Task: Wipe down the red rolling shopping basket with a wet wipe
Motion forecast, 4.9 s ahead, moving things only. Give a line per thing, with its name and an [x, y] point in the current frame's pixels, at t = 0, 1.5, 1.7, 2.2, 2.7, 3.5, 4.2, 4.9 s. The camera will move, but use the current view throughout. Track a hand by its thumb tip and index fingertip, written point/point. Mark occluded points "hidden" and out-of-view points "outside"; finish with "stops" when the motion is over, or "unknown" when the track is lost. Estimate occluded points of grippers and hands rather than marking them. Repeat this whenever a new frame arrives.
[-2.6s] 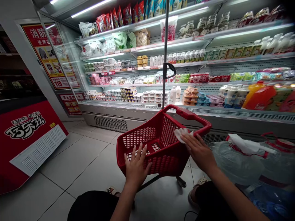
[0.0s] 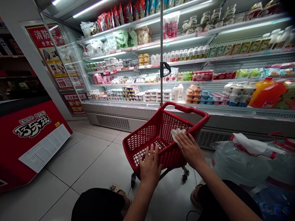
white wet wipe: [178, 134] [183, 127] [180, 128] [167, 136] [161, 144] [173, 146] [181, 150] [174, 153]
left hand: [158, 163]/[158, 146] [157, 163]/[156, 145] [158, 163]/[158, 145] [154, 164]/[150, 147] [154, 162]/[146, 147] [156, 160]/[154, 146] [164, 166]/[163, 149] [160, 161]/[164, 145]
right hand: [178, 143]/[174, 133] [187, 137]/[183, 126] [181, 137]/[177, 127] [172, 145]/[166, 136] [164, 153]/[159, 143] [177, 158]/[174, 147] [186, 164]/[182, 151] [181, 166]/[175, 154]

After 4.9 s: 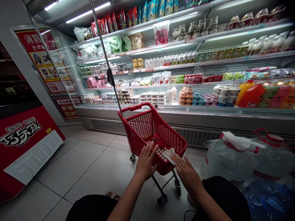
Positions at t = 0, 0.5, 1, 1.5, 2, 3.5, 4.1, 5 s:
red rolling shopping basket: [153, 140] [152, 140] [155, 140] [156, 141] [157, 142] [158, 143] [158, 143] [156, 141]
white wet wipe: [169, 155] [173, 153] [182, 149] [175, 146] [169, 144] [157, 143] [156, 143] [178, 147]
left hand: [156, 163]/[159, 147] [168, 165]/[168, 147] [160, 157]/[159, 141] [158, 156]/[163, 143] [155, 153]/[155, 139] [141, 149]/[144, 133] [141, 150]/[146, 137] [137, 150]/[143, 137]
right hand: [176, 167]/[170, 155] [176, 165]/[173, 152] [184, 163]/[183, 150] [179, 159]/[176, 148] [171, 154]/[168, 143] [159, 152]/[153, 141] [161, 153]/[155, 141] [181, 158]/[177, 146]

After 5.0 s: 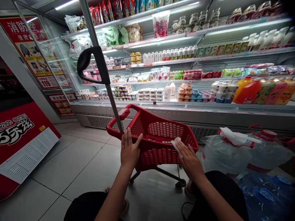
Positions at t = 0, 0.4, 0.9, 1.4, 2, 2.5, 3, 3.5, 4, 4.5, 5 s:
red rolling shopping basket: [154, 138] [151, 137] [150, 137] [150, 136] [148, 134] [148, 134] [147, 136] [142, 135] [142, 136] stops
white wet wipe: [177, 144] [158, 141] [188, 146] [164, 143] [166, 143] [178, 144] [163, 159] [167, 148] [174, 139] [163, 152] [168, 144]
left hand: [136, 148]/[142, 134] [150, 151]/[152, 138] [149, 153]/[152, 139] [147, 153]/[150, 139] [147, 151]/[146, 137] [150, 143]/[144, 130] [154, 146]/[146, 135] [158, 157]/[152, 143] [160, 160]/[157, 147] [153, 159]/[152, 147] [148, 159]/[147, 148]
right hand: [180, 155]/[176, 143] [161, 152]/[157, 140] [190, 157]/[188, 145] [169, 155]/[164, 144] [169, 153]/[165, 141] [182, 153]/[178, 142] [172, 172]/[163, 160] [172, 161]/[166, 149] [179, 149]/[172, 140] [168, 164]/[159, 155] [173, 151]/[166, 146]

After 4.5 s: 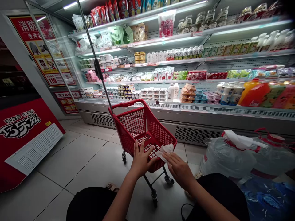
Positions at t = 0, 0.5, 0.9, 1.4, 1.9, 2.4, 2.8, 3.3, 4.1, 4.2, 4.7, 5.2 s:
red rolling shopping basket: [143, 134] [142, 135] [141, 136] [140, 137] [143, 138] [144, 139] [146, 139] [146, 139] [149, 139] [149, 138] [153, 137] [155, 136]
white wet wipe: [165, 151] [171, 144] [162, 154] [161, 150] [158, 151] [159, 158] [161, 138] [161, 162] [165, 139] [164, 140] [158, 147] [158, 141]
left hand: [155, 158]/[155, 146] [150, 157]/[149, 146] [144, 153]/[137, 141] [136, 154]/[137, 143] [132, 153]/[134, 141] [152, 158]/[153, 147] [153, 160]/[154, 148] [152, 159]/[154, 147] [152, 160]/[155, 147] [150, 159]/[153, 146] [154, 161]/[152, 147] [150, 157]/[150, 144]
right hand: [169, 164]/[161, 154] [175, 151]/[168, 146] [167, 163]/[158, 155] [166, 160]/[158, 152] [166, 160]/[157, 152] [165, 170]/[155, 161] [166, 146]/[159, 139] [169, 175]/[158, 167] [168, 148]/[162, 143] [167, 150]/[161, 144] [164, 156]/[156, 147] [161, 151]/[154, 142]

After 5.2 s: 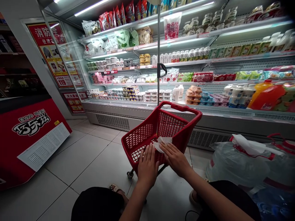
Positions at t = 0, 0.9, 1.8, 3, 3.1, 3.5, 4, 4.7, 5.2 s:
red rolling shopping basket: [159, 138] [162, 140] [159, 141] [163, 139] [163, 138] [165, 138] [166, 137] [166, 136] [164, 136]
white wet wipe: [163, 144] [171, 140] [180, 135] [173, 138] [165, 143] [180, 132] [166, 145] [178, 133] [167, 158]
left hand: [154, 159]/[154, 146] [159, 156]/[161, 143] [152, 159]/[157, 145] [147, 159]/[147, 146] [147, 159]/[147, 145] [148, 160]/[149, 146] [152, 162]/[154, 147] [154, 168]/[153, 153] [161, 171]/[159, 152]
right hand: [166, 154]/[159, 144] [173, 149]/[166, 141] [185, 145]/[177, 136] [174, 148]/[169, 138] [168, 154]/[163, 143] [185, 142]/[179, 132] [168, 156]/[162, 146] [178, 142]/[174, 132] [169, 172]/[161, 159]

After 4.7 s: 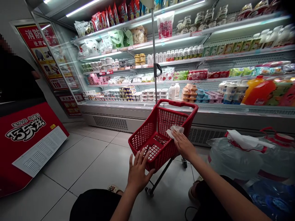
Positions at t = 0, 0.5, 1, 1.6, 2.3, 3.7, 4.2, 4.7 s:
red rolling shopping basket: [162, 135] [160, 135] [161, 138] [162, 140] [159, 135] [153, 133] stops
white wet wipe: [175, 131] [163, 157] [172, 142] [179, 147] [182, 151] [176, 151] [180, 151] [180, 145]
left hand: [152, 168]/[150, 152] [158, 170]/[156, 152] [150, 163]/[146, 151] [157, 173]/[162, 159] [164, 166]/[158, 148] [161, 168]/[163, 149] [164, 161]/[167, 144] [160, 156]/[163, 139]
right hand: [175, 140]/[171, 131] [166, 170]/[158, 158] [175, 152]/[169, 142] [186, 158]/[179, 147] [183, 165]/[179, 152] [179, 165]/[174, 152] [182, 167]/[178, 153] [176, 154]/[175, 142]

